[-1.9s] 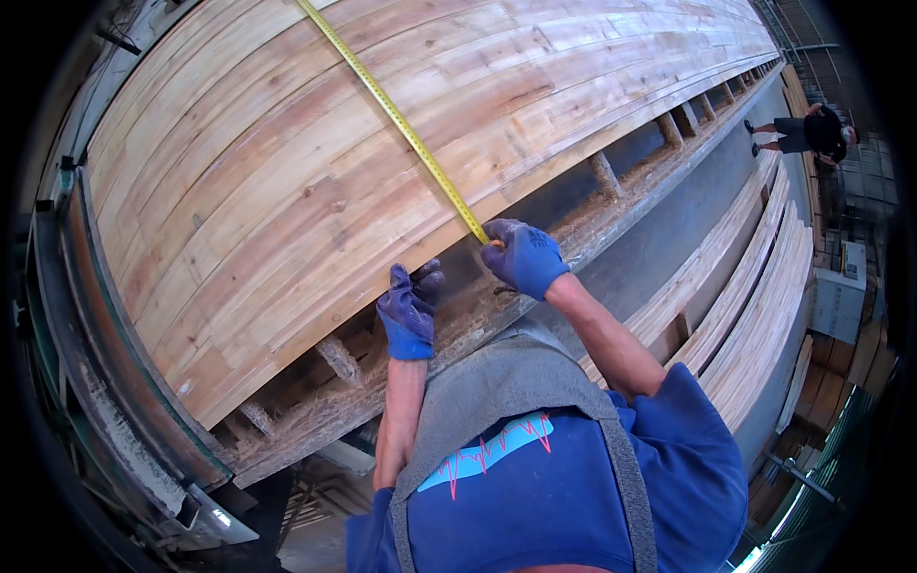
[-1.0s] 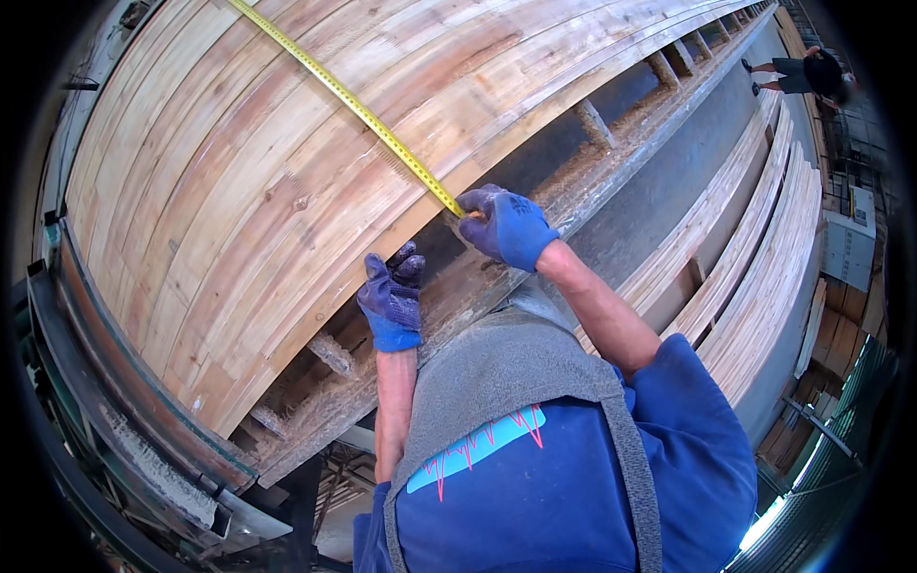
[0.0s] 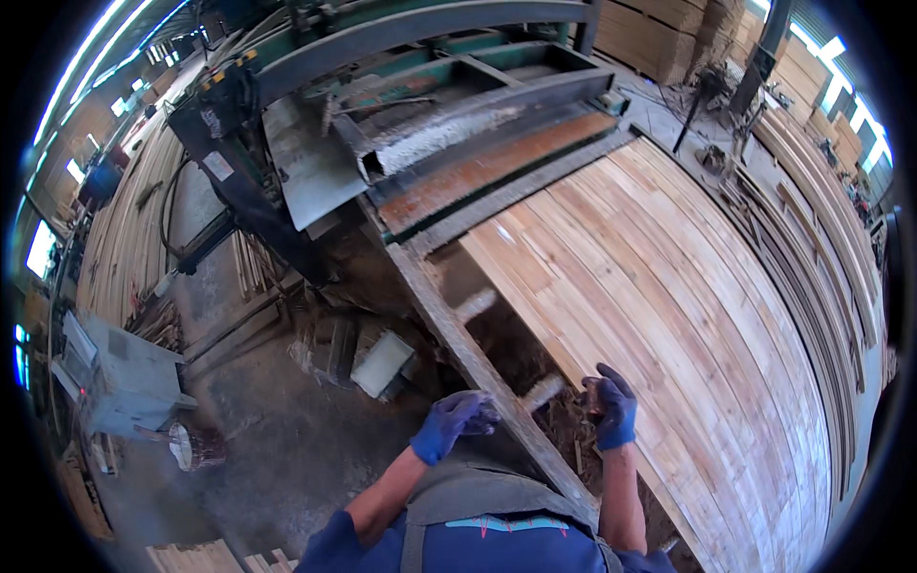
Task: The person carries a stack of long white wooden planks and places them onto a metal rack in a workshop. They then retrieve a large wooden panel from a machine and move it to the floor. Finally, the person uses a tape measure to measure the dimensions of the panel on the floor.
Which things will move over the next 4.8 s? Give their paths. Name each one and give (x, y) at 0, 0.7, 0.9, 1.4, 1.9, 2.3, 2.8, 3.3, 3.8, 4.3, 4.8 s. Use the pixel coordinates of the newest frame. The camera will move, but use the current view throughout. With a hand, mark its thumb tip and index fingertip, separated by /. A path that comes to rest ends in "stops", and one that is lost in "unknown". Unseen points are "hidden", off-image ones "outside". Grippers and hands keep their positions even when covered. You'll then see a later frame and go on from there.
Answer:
orange tape measure with yellow blade: (593, 394) (433, 104) (414, 110) stops
large glued wooden panel: (702, 358) (702, 358) (702, 358) (702, 358) (702, 358) (702, 358) (673, 308) (691, 329) (687, 351) (662, 319) (684, 338)
white rectangular guide bar: hidden hidden hidden hidden hidden (413, 216) (430, 233) stops
left hand: (477, 399)/(490, 398) (332, 427)/(346, 424) (329, 459)/(343, 455) (357, 496)/(370, 499) (341, 492)/(355, 495) (330, 468)/(344, 472) (265, 182)/(258, 160) (252, 61)/(244, 52) (266, 131)/(265, 104) (370, 379)/(373, 365) (333, 490)/(338, 495)
right hand: (604, 380)/(599, 366) (413, 96)/(420, 89) (401, 168)/(402, 160) (392, 176)/(396, 173) (391, 178)/(392, 170) (406, 219)/(412, 214) (458, 287)/(461, 281) (591, 401)/(605, 399) (554, 349)/(565, 349) (518, 306)/(529, 306) (643, 480)/(650, 480)

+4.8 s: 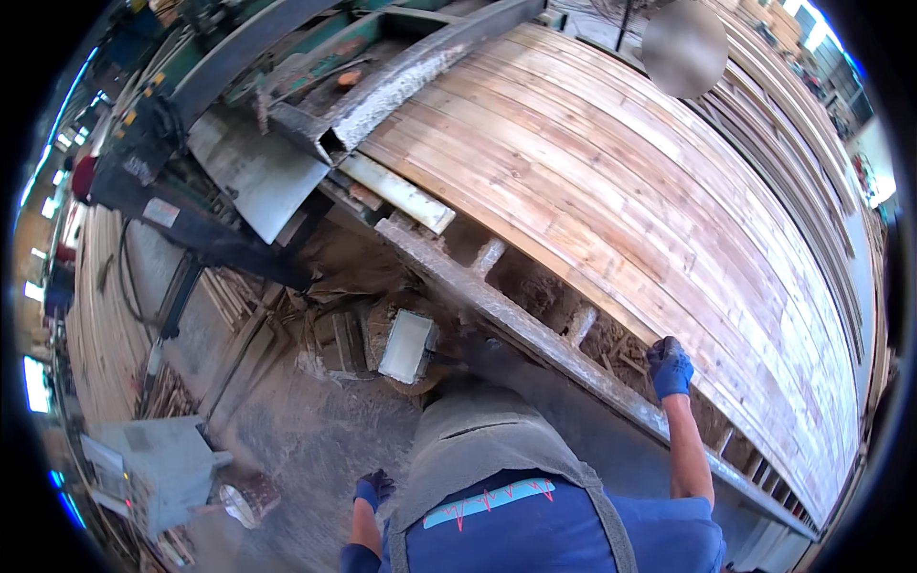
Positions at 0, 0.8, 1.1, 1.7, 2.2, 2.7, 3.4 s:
large glued wooden panel: (645, 215) (686, 226) (643, 214) (643, 214) hidden hidden hidden
left hand: (377, 464)/(383, 467) (405, 559)/(410, 555) (347, 569)/(352, 564) outside (179, 516)/(182, 515) (123, 435)/(125, 433) (79, 304)/(81, 304)
right hand: (653, 350)/(659, 348) (657, 318)/(663, 315) (470, 382)/(474, 371) (117, 467)/(116, 462) (137, 433)/(143, 428) (128, 347)/(133, 346) (125, 274)/(127, 277)

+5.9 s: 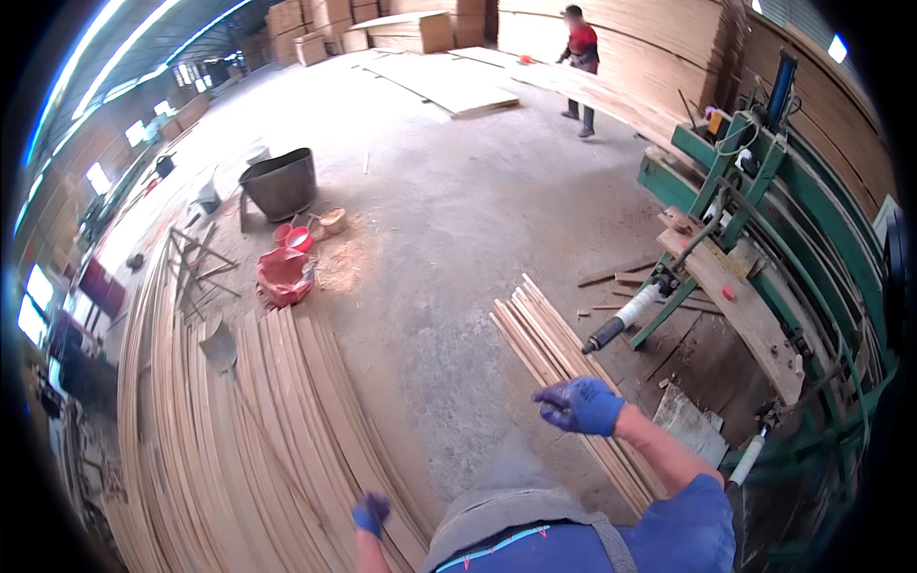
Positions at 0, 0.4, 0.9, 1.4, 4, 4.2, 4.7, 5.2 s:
large glued wooden panel: (595, 90) (595, 90) (595, 90) (595, 90) (618, 102) (616, 105) (595, 94) (569, 81)
left hand: (380, 502)/(389, 502) (387, 390)/(385, 395) (398, 258)/(400, 261) (448, 173)/(449, 179) (569, 127)/(575, 130) (579, 130)/(583, 136) (551, 124)/(556, 131) (569, 128)/(571, 135)
right hand: (547, 412)/(544, 401) (508, 276)/(508, 275) (523, 207)/(527, 214) (568, 192)/(566, 197) (624, 161)/(624, 168) (602, 151)/(599, 158) (639, 171)/(638, 176) (622, 160)/(616, 158)

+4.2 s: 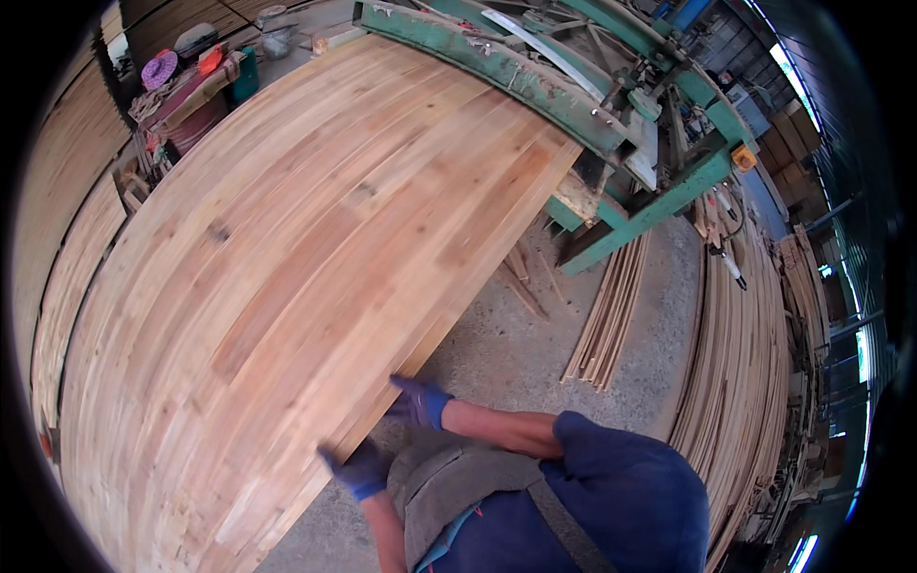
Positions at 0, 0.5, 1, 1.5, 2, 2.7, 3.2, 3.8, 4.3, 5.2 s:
large glued wooden panel: (251, 308) (181, 417) (158, 533) (121, 511) (151, 468) (208, 285) (202, 235) (209, 255) (154, 351) (233, 286)
left hand: (319, 453)/(325, 433) (292, 532)/(292, 510) (310, 485)/(311, 469) (293, 459)/(293, 445) (295, 504)/(298, 491) (412, 411)/(372, 414) (388, 350)/(355, 352) (400, 339)/(379, 343) (395, 330)/(372, 330) (443, 337)/(426, 344)
right hand: (399, 364)/(396, 370) (498, 256)/(474, 261) (462, 299)/(462, 317) (476, 251)/(466, 264) (440, 306)/(428, 321) (434, 328)/(433, 337) (438, 291)/(437, 300) (430, 281)/(432, 288) (433, 274)/(436, 281) (483, 231)/(475, 235)

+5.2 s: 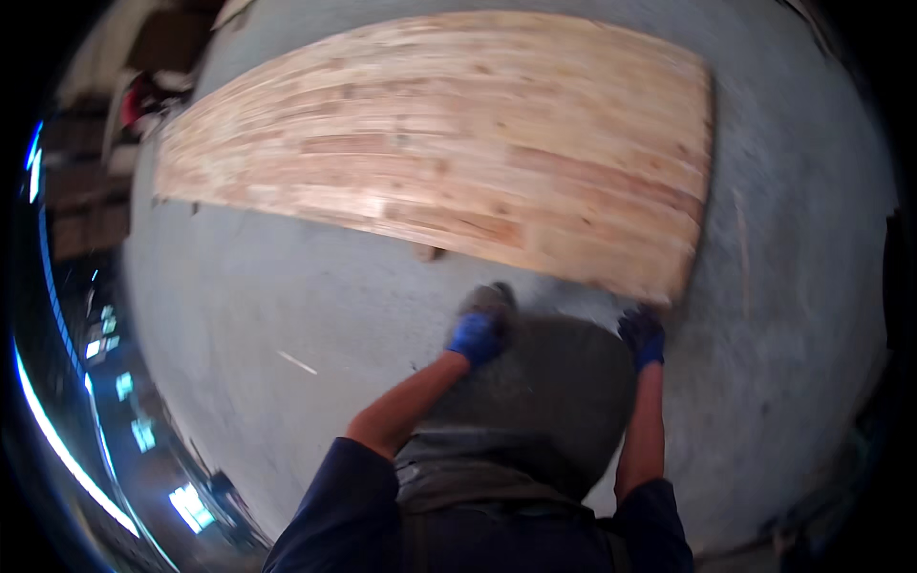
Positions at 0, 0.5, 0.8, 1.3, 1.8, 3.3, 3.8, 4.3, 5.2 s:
left hand: (519, 326)/(513, 313) (519, 401)/(515, 414) (585, 457)/(577, 460) (685, 449)/(677, 425) (690, 452)/(680, 447) (784, 349)/(777, 356) (824, 400)/(820, 407) (858, 438)/(855, 441) (821, 507)/(816, 508)
right hand: (644, 321)/(642, 312) (612, 525)/(609, 520) (677, 525)/(672, 516) (696, 531)/(690, 527) (732, 527)/(727, 523) (747, 511)/(741, 507) (777, 526)/(775, 521) (782, 532)/(782, 529) unknown

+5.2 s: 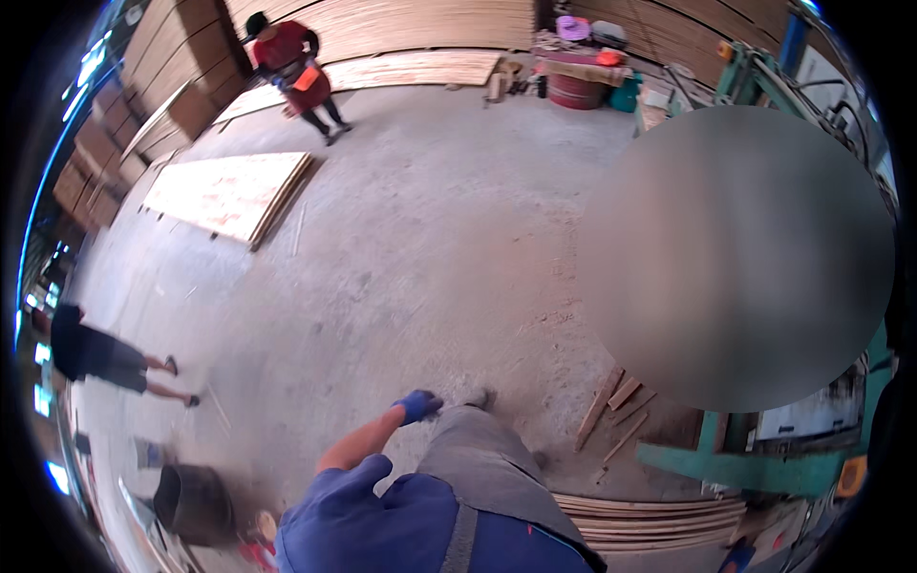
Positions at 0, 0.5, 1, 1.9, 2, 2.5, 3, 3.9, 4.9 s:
tape measure with yellow blade: hidden hidden (431, 417) (191, 334) (192, 319) (213, 282) (220, 270) (155, 218) (163, 194)
left hand: (441, 399)/(439, 409) (396, 434)/(400, 440) (344, 395)/(360, 402) (182, 338)/(190, 339) (167, 330)/(176, 328) (171, 308)/(177, 312) (166, 338)/(170, 344) (138, 237)/(143, 239) (141, 230)/(144, 232)
right hand: (743, 484)/(748, 484) (744, 492)/(753, 498) (427, 428)/(439, 408) (189, 336)/(192, 333) (195, 322)/(198, 321) (210, 281)/(217, 281) (217, 273)/(220, 273) (154, 219)/(156, 220) (162, 194)/(165, 194)

